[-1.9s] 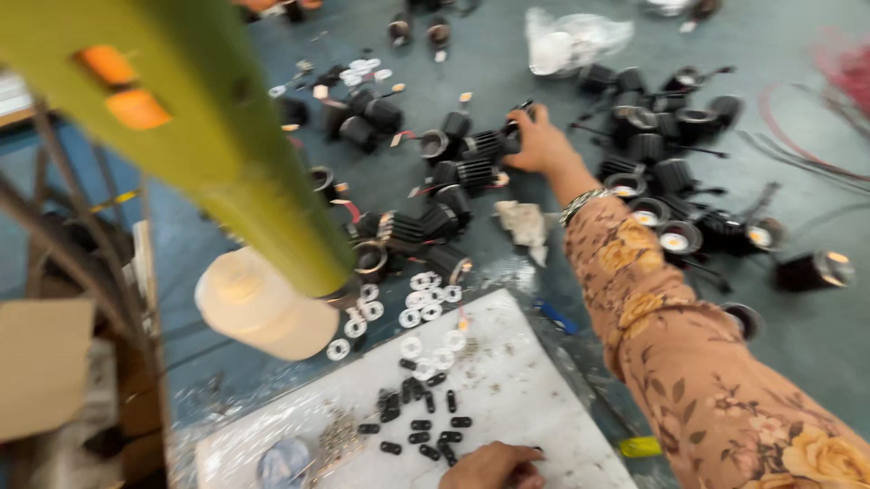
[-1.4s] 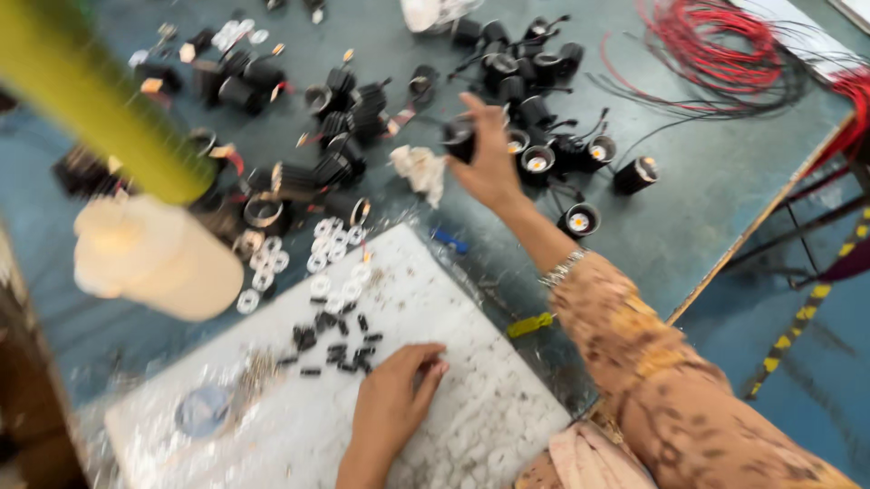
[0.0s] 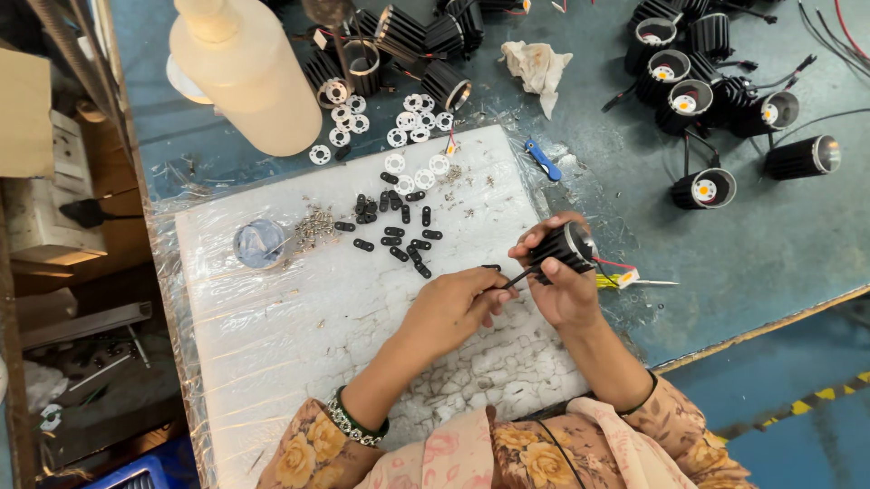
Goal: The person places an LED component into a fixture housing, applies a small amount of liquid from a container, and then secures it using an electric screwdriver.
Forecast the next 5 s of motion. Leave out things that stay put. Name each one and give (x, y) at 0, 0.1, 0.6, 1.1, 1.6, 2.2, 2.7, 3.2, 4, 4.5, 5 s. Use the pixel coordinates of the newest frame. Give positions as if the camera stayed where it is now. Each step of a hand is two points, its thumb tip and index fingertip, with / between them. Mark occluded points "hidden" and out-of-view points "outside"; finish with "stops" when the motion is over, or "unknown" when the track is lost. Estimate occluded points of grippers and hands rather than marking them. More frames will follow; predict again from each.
black finned lamp housing with cable: (561, 253) (557, 252) (521, 266) (518, 295) (476, 297) (478, 305) stops
small square LED chip on wires: (627, 278) (617, 269) (575, 272) (573, 279) (495, 292) (487, 301) (503, 308) (473, 289) (490, 284) stops
left hand: (503, 295)/(506, 298) (497, 302)/(501, 309) (504, 313)/(509, 317) (466, 301)/(455, 293) (482, 297)/(475, 288) (474, 310)/(484, 296) (486, 320)/(487, 294) (479, 311)/(478, 287) (488, 306)/(498, 266) (480, 298)/(479, 290) (482, 289)/(475, 281)
right hand: (547, 264)/(556, 223) (545, 269)/(550, 226) (521, 304)/(513, 202) (520, 324)/(517, 262) (474, 325)/(495, 237) (472, 328)/(509, 242) (478, 321)/(496, 251) (466, 326)/(485, 275) (499, 293)/(513, 267) (501, 292)/(506, 286) (494, 287)/(505, 280)

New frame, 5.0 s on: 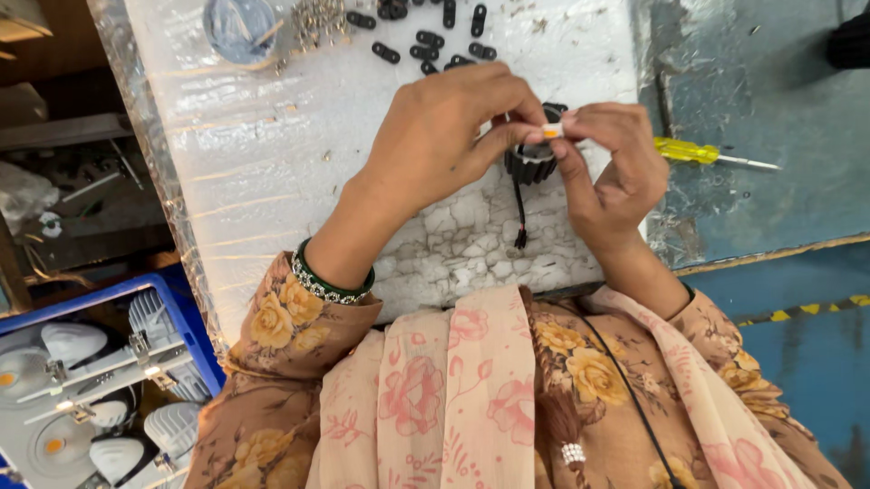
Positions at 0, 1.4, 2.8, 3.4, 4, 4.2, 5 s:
black finned lamp housing with cable: (531, 156) (530, 167) (552, 200) (546, 183) (536, 191) (539, 193) (522, 201)
small square LED chip on wires: (551, 132) (516, 148) (545, 167) (532, 176) (510, 180) (510, 179) (520, 180)
left hand: (542, 132)/(534, 120) (522, 169)/(522, 144) (553, 180)/(544, 167) (534, 188)/(536, 176) (515, 196)/(523, 179) (516, 196)/(522, 181) (524, 198)/(520, 178)
right hand: (551, 137)/(570, 127) (518, 206)/(535, 117) (557, 230)/(550, 116) (511, 205)/(571, 112) (507, 232)/(538, 140) (512, 230)/(537, 150) (512, 249)/(526, 168)

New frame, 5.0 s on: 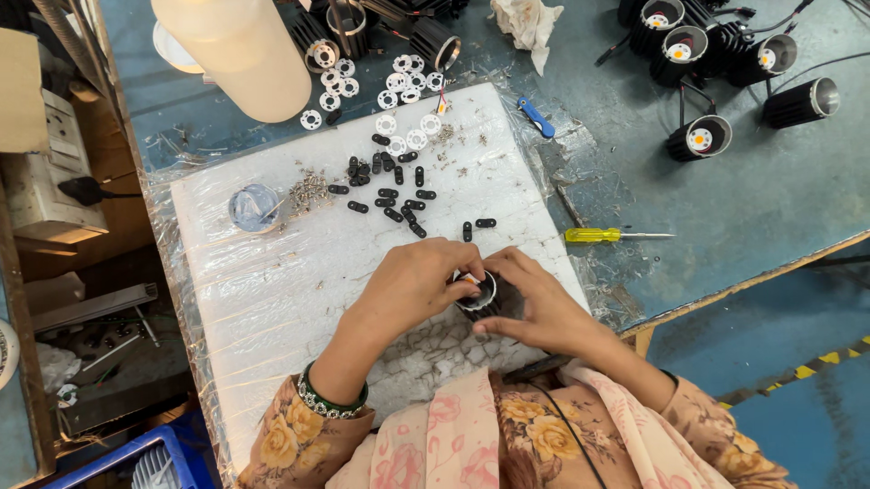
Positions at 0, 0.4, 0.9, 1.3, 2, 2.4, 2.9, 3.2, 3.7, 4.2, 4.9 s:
small square LED chip on wires: (470, 278) (467, 279) (483, 283) (484, 277) (481, 271) (477, 268) (483, 274) (478, 269) (475, 267) (485, 272) (488, 264)
left hand: (476, 291)/(470, 277) (469, 288)/(477, 279) (484, 291)/(477, 277) (480, 281)/(485, 269) (471, 273)/(477, 257) (467, 277)/(466, 264) (472, 280)/(467, 268) (470, 278)/(469, 262) (467, 274)/(460, 257) (472, 284)/(468, 269) (482, 277)/(470, 266)
right hand: (477, 335)/(476, 270) (473, 324)/(477, 270) (497, 315)/(483, 261) (493, 307)/(490, 252) (484, 282)/(494, 248) (485, 284)/(487, 256) (482, 288)/(486, 262) (481, 290)/(488, 263) (486, 280)/(489, 260) (493, 276)/(494, 265) (498, 271)/(502, 259)

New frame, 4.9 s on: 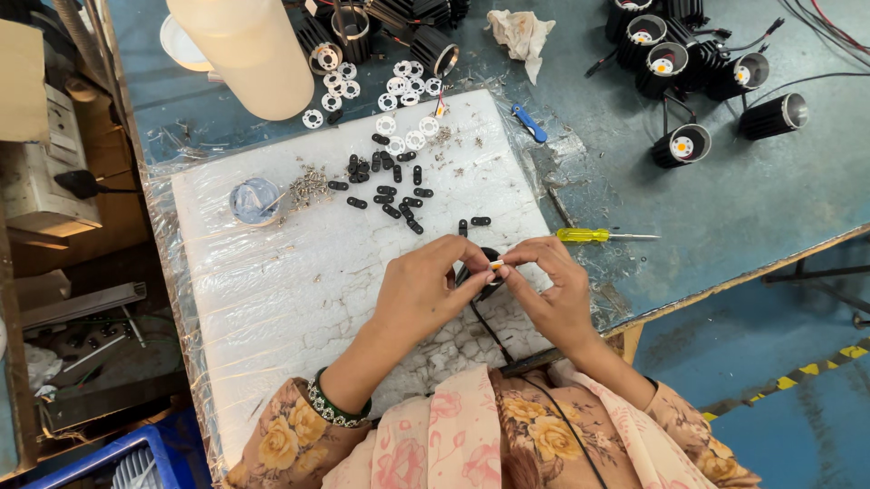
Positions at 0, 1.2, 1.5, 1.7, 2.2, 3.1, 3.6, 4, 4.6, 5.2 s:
small square LED chip on wires: (496, 265) (490, 278) (491, 270) (491, 271) (487, 280) (486, 285) (487, 282) (487, 282) stops
left hand: (490, 277)/(479, 266) (479, 276)/(472, 271) (479, 277)/(479, 267) (478, 278)/(477, 268) (474, 289)/(470, 277) (470, 287)/(469, 280) (404, 131)/(382, 102) (395, 78)/(338, 40) (387, 83)/(344, 61) (365, 63)/(340, 40)
right hand: (505, 273)/(509, 261) (494, 291)/(504, 274) (500, 276)/(504, 267) (498, 277)/(502, 269) (496, 286)/(498, 278) (497, 288)/(496, 282) (498, 289)/(495, 282) (499, 290)/(496, 280) stops

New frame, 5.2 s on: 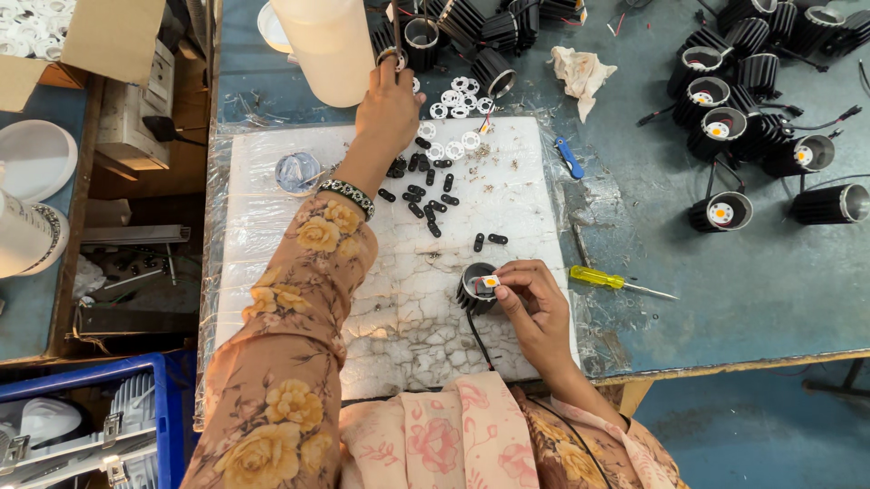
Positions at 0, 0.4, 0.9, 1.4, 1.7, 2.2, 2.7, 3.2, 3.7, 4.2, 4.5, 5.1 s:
white plastic LED holder ring: hidden hidden hidden (374, 90) (415, 182) (458, 230) (466, 247) (466, 248) (465, 244) (468, 246) stops
left hand: (425, 98)/(409, 77) (411, 97)/(407, 82) (411, 105)/(415, 93) (370, 87)/(370, 68) (417, 180)/(417, 171) (457, 229)/(456, 222) (464, 247)/(465, 241) stops
right hand: (499, 290)/(498, 284) (497, 292)/(497, 286) (499, 293)/(497, 288) (497, 291)/(495, 285) (494, 287)/(492, 280) (488, 278)/(488, 273) (487, 283)/(489, 269) (487, 280)/(483, 269) (486, 282)/(489, 267) stops

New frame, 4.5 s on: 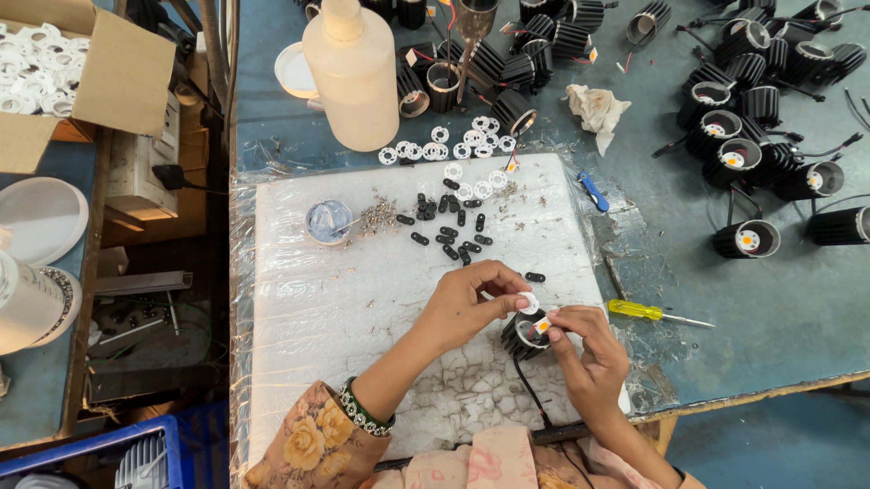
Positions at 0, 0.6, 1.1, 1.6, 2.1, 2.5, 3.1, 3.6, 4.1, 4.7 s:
small square LED chip on wires: (542, 325) (543, 324) (544, 322) (549, 321) (542, 324) (531, 338) (529, 337) (535, 313) stops
white plastic LED holder ring: (526, 303) (530, 306) (530, 298) (527, 290) (526, 307) (531, 330) (528, 333) (534, 310) stops
left hand: (524, 304)/(524, 291) (526, 305)/(526, 295) (526, 298)/(523, 288) (519, 291)/(518, 279) (520, 304)/(523, 293) (525, 332)/(527, 320) (526, 333)/(523, 319) (529, 308)/(525, 299) stops
right hand: (552, 329)/(552, 317) (552, 330)/(552, 316) (557, 327)/(556, 317) (559, 324)/(559, 312) (555, 329)/(554, 317) (543, 338)/(541, 326) (534, 347)/(538, 327) (545, 328)/(552, 310) stops

